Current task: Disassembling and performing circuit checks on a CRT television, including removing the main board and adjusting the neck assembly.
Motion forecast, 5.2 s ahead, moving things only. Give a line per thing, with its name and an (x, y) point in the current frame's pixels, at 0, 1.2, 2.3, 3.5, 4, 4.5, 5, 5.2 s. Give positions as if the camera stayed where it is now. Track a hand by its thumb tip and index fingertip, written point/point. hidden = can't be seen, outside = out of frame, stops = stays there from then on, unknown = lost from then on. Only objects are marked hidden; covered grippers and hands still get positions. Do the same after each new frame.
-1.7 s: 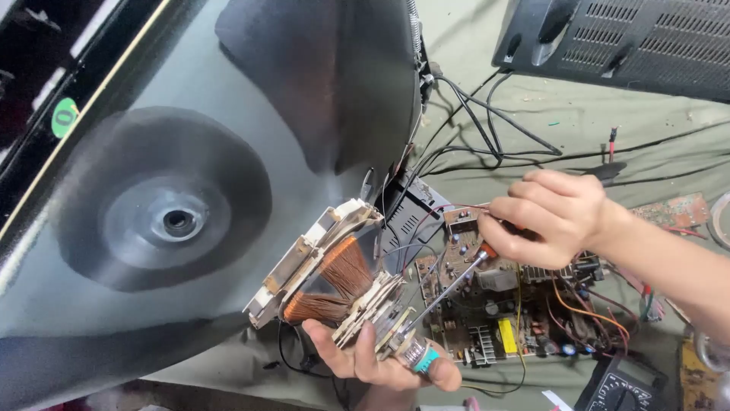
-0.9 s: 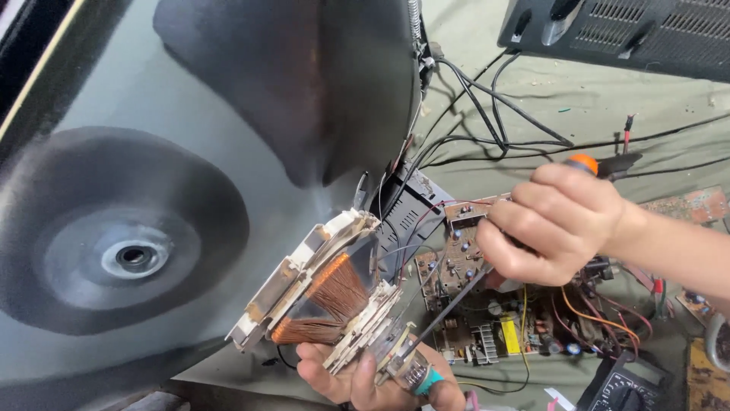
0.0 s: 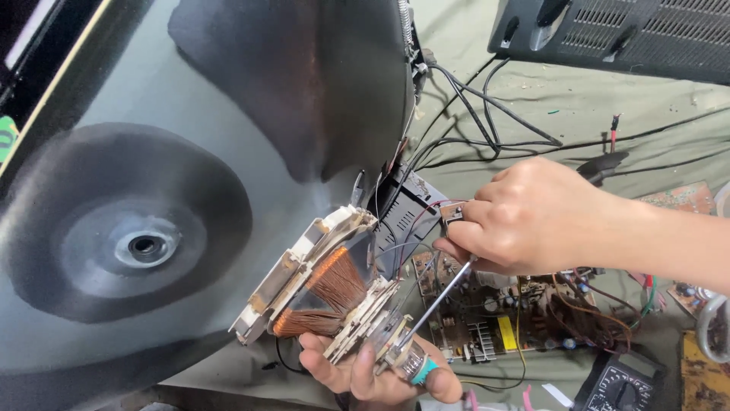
orange and black screwdriver: (473, 258) (475, 249) (470, 244) (486, 269) (483, 257) (500, 274) (486, 278) (490, 281)
left hand: (441, 402)/(376, 344) (439, 393)/(374, 335) (439, 389)/(382, 350) (440, 396)/(385, 354) (439, 393)/(386, 348) (434, 392)/(376, 349) (438, 402)/(390, 368) (437, 390)/(380, 356)
right hand: (445, 236)/(490, 236) (479, 227)/(477, 214) (449, 204)/(454, 210) (483, 233)/(474, 224) (467, 259)/(470, 232) (489, 226)/(492, 241) (475, 253)/(476, 258) (481, 240)/(484, 255)

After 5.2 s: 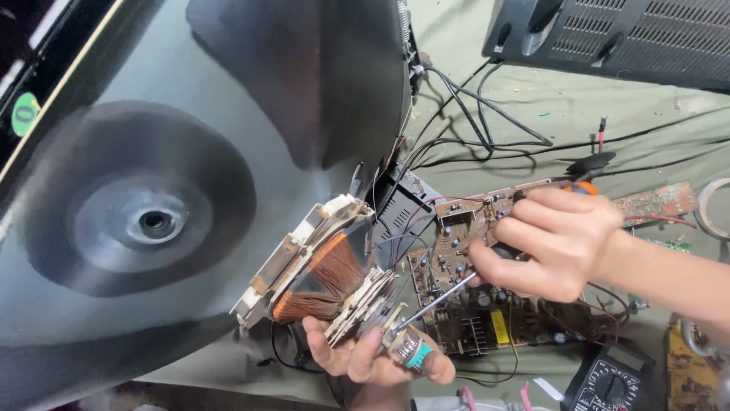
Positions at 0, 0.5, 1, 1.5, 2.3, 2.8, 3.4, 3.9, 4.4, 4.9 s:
orange and black screwdriver: (485, 268) (491, 267) (626, 276) (713, 281) (659, 265) (675, 282) stops
large brown main circuit board: (505, 274) (505, 274) (505, 274) (505, 274) (505, 274) (510, 279) (558, 268) (563, 257) (569, 244) (574, 231)
left hand: (434, 374)/(380, 338) (450, 372)/(395, 321) (442, 336)/(386, 310) (476, 354)/(486, 375) (517, 353)/(521, 316) (474, 311)/(472, 292) (461, 326)/(467, 311) (508, 375)/(504, 335) (483, 326)/(486, 317) (483, 317)/(478, 285)
right hand: (477, 229)/(480, 243) (487, 259)/(496, 247) (582, 270)/(547, 277) (694, 320)/(729, 284) (614, 323)/(621, 286) (564, 325)/(597, 280) (657, 289)/(691, 283) unknown

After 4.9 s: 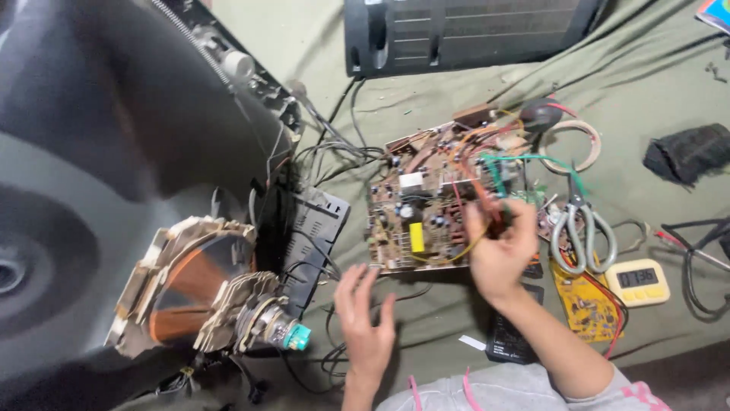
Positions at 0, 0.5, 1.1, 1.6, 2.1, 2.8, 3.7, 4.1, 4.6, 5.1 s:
orange and black screwdriver: (529, 218) (529, 218) (529, 218) (529, 218) (529, 218) (597, 221) (550, 240) stops
large brown main circuit board: (439, 200) (429, 205) (391, 201) (377, 197) (379, 198) (372, 199) (431, 219) (428, 221) (435, 229) (435, 229)
grey-handled scissors: (578, 217) (578, 217) (578, 217) (578, 217) (581, 212) (631, 214) (590, 263) (570, 266) (441, 328) (412, 348)
long narrow circuit board: (492, 171) (492, 171) (492, 171) (492, 171) (492, 171) (508, 165) (563, 172) stops
left hand: (392, 299)/(374, 271) (397, 265)/(399, 230) (344, 254)/(356, 217) (330, 259)/(314, 216) (333, 258)/(316, 215) (342, 254)/(314, 219) (467, 279)/(441, 231) (464, 288)/(455, 239) (390, 331)/(405, 289) (374, 325)/(391, 316)
right hand: (473, 210)/(493, 206) (392, 272)/(395, 238) (397, 288)/(395, 259) (553, 213)/(551, 207) (518, 234)/(540, 229) (593, 242)/(616, 232) (649, 273)/(607, 265) (625, 291)/(577, 256) (504, 322)/(461, 316) (460, 364)/(429, 326)

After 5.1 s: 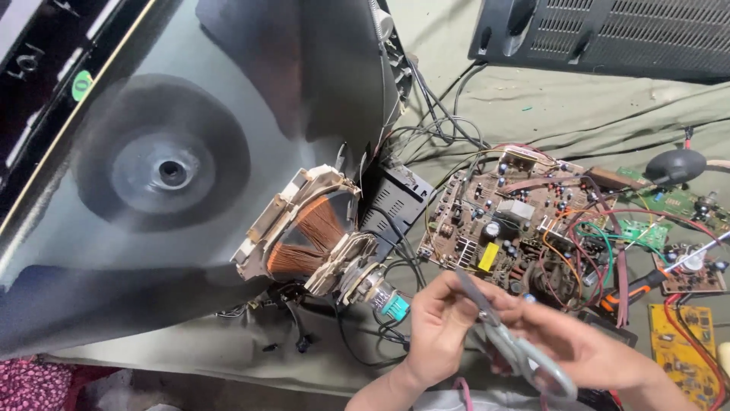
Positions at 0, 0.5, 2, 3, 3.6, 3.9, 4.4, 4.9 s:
grey-handled scissors: (508, 337) (508, 267) (425, 220) (416, 215) (431, 235) (421, 222) (415, 219) (435, 231)
left hand: (471, 304)/(484, 300) (421, 365)/(409, 357) (392, 326)/(282, 306) (367, 321)/(295, 305) (366, 313)/(300, 298) (365, 320)/(298, 299) (395, 327)/(295, 299) (374, 321)/(299, 300)
right hand: (529, 368)/(500, 322) (499, 302)/(511, 262) (438, 191)/(445, 190) (431, 191)/(433, 186) (455, 219)/(444, 196) (436, 200)/(439, 185) (411, 194)/(440, 188) (460, 217)/(452, 195)

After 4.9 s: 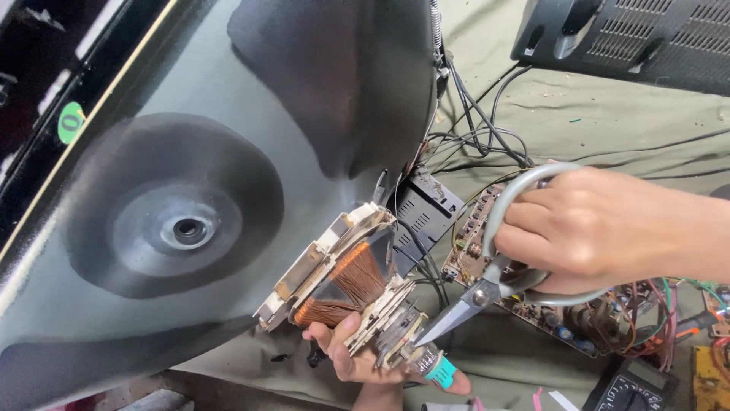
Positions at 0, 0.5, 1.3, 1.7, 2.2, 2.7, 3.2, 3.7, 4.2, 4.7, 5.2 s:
grey-handled scissors: (502, 277) (513, 298) (668, 365) (697, 365) outside outside stops
CRT neck adjustment ring assembly: (382, 315) (382, 315) (382, 315) (382, 315) (385, 311) (376, 308) (370, 307) (379, 300) (387, 301) (374, 297) (378, 297)
left hand: (423, 373)/(340, 347) (456, 387)/(336, 337) (453, 368)/(339, 338) (463, 393)/(349, 347) (399, 367)/(345, 337) (379, 355)/(344, 330) (364, 364)/(336, 335) (360, 340)/(337, 336) (365, 346)/(344, 343) (371, 354)/(349, 354) (392, 342)/(373, 340)
right hand: (535, 265)/(532, 243) (528, 340)/(539, 294) (675, 362)/(708, 345) unknown

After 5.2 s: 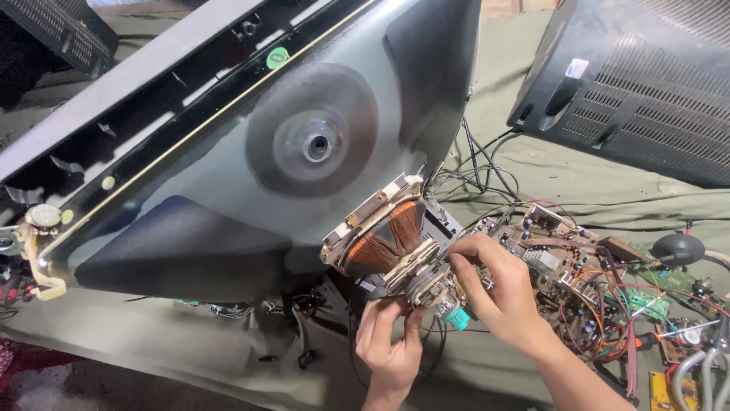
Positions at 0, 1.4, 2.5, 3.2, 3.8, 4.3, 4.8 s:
left hand: (423, 306)/(408, 300) (422, 301)/(371, 293) (417, 302)/(386, 286) (418, 311)/(378, 282) (427, 320)/(385, 289) (427, 316)/(381, 286) (428, 303)/(395, 263)
right hand: (456, 263)/(451, 257) (436, 268)/(426, 215) (446, 257)/(422, 243) (455, 251)/(430, 248) (445, 266)/(439, 264) (447, 263)/(437, 259) (437, 263)/(444, 256)

